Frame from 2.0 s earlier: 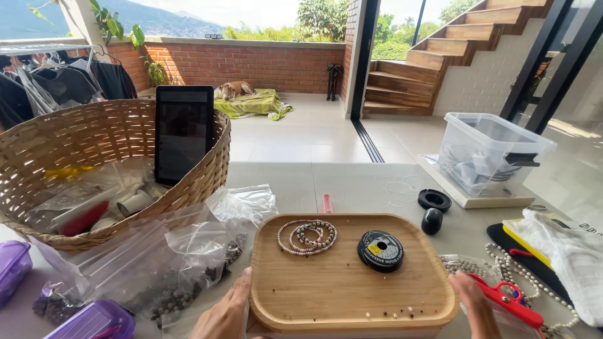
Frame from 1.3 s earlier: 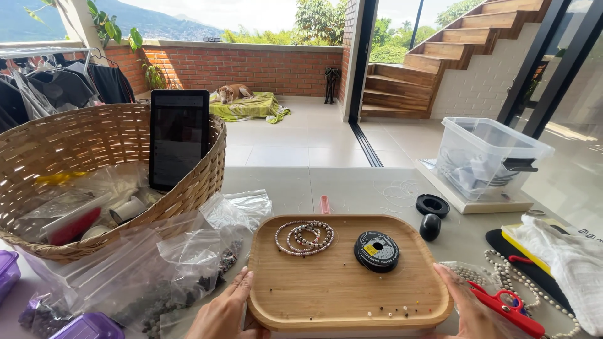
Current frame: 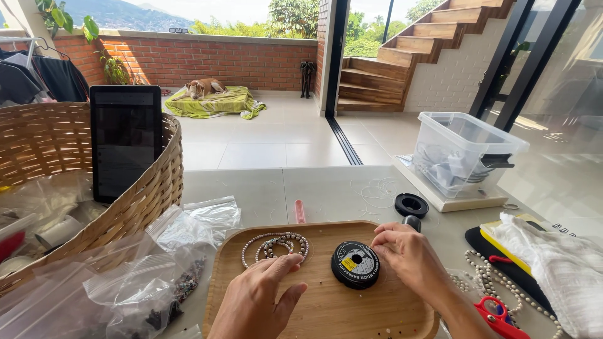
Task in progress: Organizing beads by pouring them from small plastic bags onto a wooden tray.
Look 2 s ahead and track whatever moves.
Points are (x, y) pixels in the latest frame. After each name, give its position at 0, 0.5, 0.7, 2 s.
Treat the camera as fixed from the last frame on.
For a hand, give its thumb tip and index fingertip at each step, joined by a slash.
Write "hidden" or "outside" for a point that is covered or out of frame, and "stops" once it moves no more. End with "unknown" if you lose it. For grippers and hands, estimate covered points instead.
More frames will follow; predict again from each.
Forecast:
strand of clear nylon thread: (375, 245) (361, 258) (378, 250) (334, 240)
left hand: (303, 284)/(301, 256) (333, 295)/(329, 242) (357, 249)/(363, 249) (314, 221)/(322, 235)
right hand: (375, 248)/(373, 249) (385, 247)/(380, 245) (417, 230)/(408, 219) (394, 306)/(381, 290)

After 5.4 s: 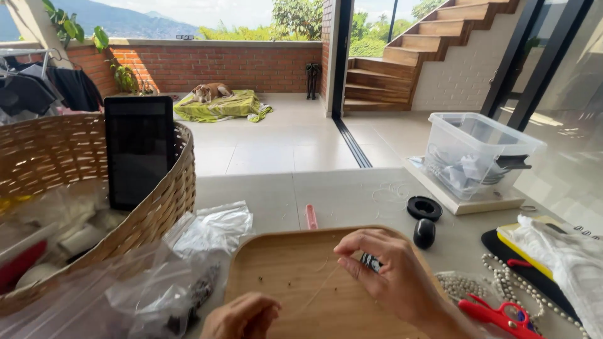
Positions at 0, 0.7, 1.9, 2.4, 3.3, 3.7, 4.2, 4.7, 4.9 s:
strand of clear nylon thread: (316, 287) (292, 282) (328, 295) (351, 263) hidden hidden hidden hidden hidden
clear zip bag with red print: hidden hidden outside outside outside outside (286, 255) (259, 232) (218, 220)
left hand: (272, 307)/(276, 307) (227, 287)/(231, 279) outside outside outside outside (268, 225)/(263, 207) (237, 208)/(223, 196) (197, 204)/(184, 203)
right hand: (339, 259)/(338, 252) (370, 281)/(359, 244) outside (369, 271)/(367, 264) (379, 255)/(381, 258) (377, 258)/(382, 264) (374, 264)/(373, 234) (361, 272)/(357, 242) (336, 257)/(322, 253)

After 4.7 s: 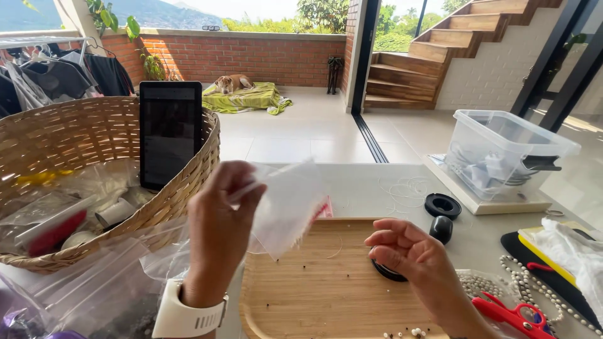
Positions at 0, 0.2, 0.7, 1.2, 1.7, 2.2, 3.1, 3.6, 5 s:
clear zip bag with red print: (285, 207) (250, 196) (221, 193) (213, 194) (227, 195) (241, 199) stops
left hand: (266, 187)/(255, 176) (231, 182)/(220, 180) (205, 183)/(196, 184) (202, 186)/(193, 186) (210, 187)/(199, 185) (218, 189)/(207, 188) (219, 189)/(210, 190) stops
right hand: (375, 255)/(374, 228) (353, 239)/(340, 236) (268, 220)/(257, 230) (248, 285)/(235, 311) (338, 300)/(312, 318) (418, 298)/(381, 316) (428, 292)/(395, 313) (419, 310)/(389, 325) (348, 219)/(352, 221)

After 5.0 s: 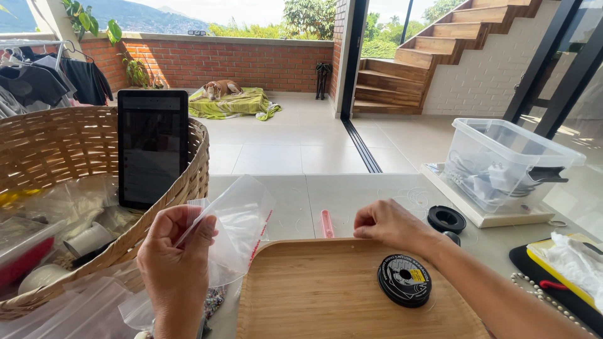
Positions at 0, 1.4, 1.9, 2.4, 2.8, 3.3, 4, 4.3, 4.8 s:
clear zip bag with red print: (236, 226) (244, 229) (246, 230) (228, 231) (201, 231) (196, 228) (180, 231) (174, 236) (155, 236)
left hand: (213, 215)/(202, 215) (208, 211)/(191, 209) (212, 213)/(194, 210) (210, 216)/(198, 212) (199, 213)/(188, 212) (189, 211)/(178, 211) (180, 211)/(168, 211) (171, 211)/(160, 212) (157, 210)/(145, 210)
right hand: (353, 235)/(357, 238) outside/(456, 328) outside/(460, 326) (309, 314)/(293, 291) outside/(252, 308) unknown

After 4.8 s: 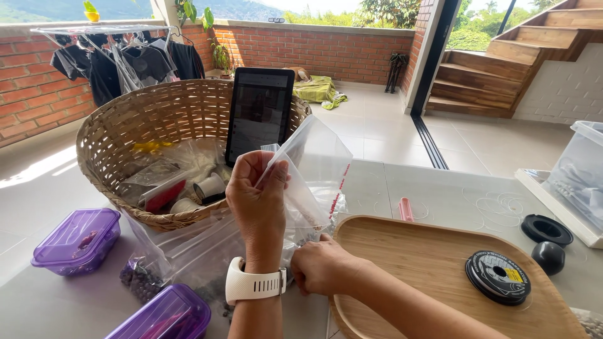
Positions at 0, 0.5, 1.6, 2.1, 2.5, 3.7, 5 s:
clear zip bag with red print: (316, 169) (323, 166) (535, 273) (453, 289) (468, 321) (468, 321) (477, 228)
crumpled clear zip bag: hidden hidden (288, 256) (288, 256) (288, 256) (319, 284) (313, 223)
left hand: (284, 162)/(277, 160) (281, 164)/(270, 160) (420, 240)/(433, 225) (422, 253)/(404, 231) (279, 254)/(247, 215) (286, 247)/(301, 257) (443, 196)/(439, 213)
right hand: (313, 286)/(311, 289) (343, 277)/(343, 275) (503, 284)/(510, 242) (462, 261)/(455, 253) (453, 259)/(450, 232) (335, 255)/(331, 244) (504, 202)/(509, 215)

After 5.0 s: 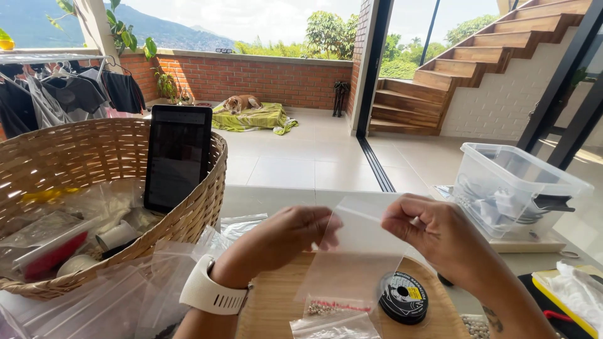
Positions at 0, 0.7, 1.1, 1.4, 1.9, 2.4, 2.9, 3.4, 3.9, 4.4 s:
clear zip bag with red print: (353, 256) (283, 238) (284, 221) (290, 225) (318, 314) stops
small zip bag of pale beads: (334, 322) (334, 322) (345, 312) (394, 266) (398, 256) (387, 284) (361, 249) (354, 267) (345, 245) (340, 248)
left hand: (328, 228)/(329, 243) (280, 212)/(274, 225) (257, 202)/(274, 195) (286, 211)/(301, 201) (332, 265)/(334, 218) (351, 250)/(344, 266) (364, 237)/(343, 252) (381, 238)/(368, 252) (346, 201)/(352, 229) (332, 223)/(316, 236)
right hand: (383, 226)/(389, 237) (356, 292)/(350, 270) (359, 301)/(341, 291) (400, 251)/(391, 240) (408, 235)/(409, 235) (375, 245)/(373, 250) (354, 221)/(383, 250) (361, 220)/(366, 239) (363, 218)/(377, 240) (368, 247)/(383, 259)

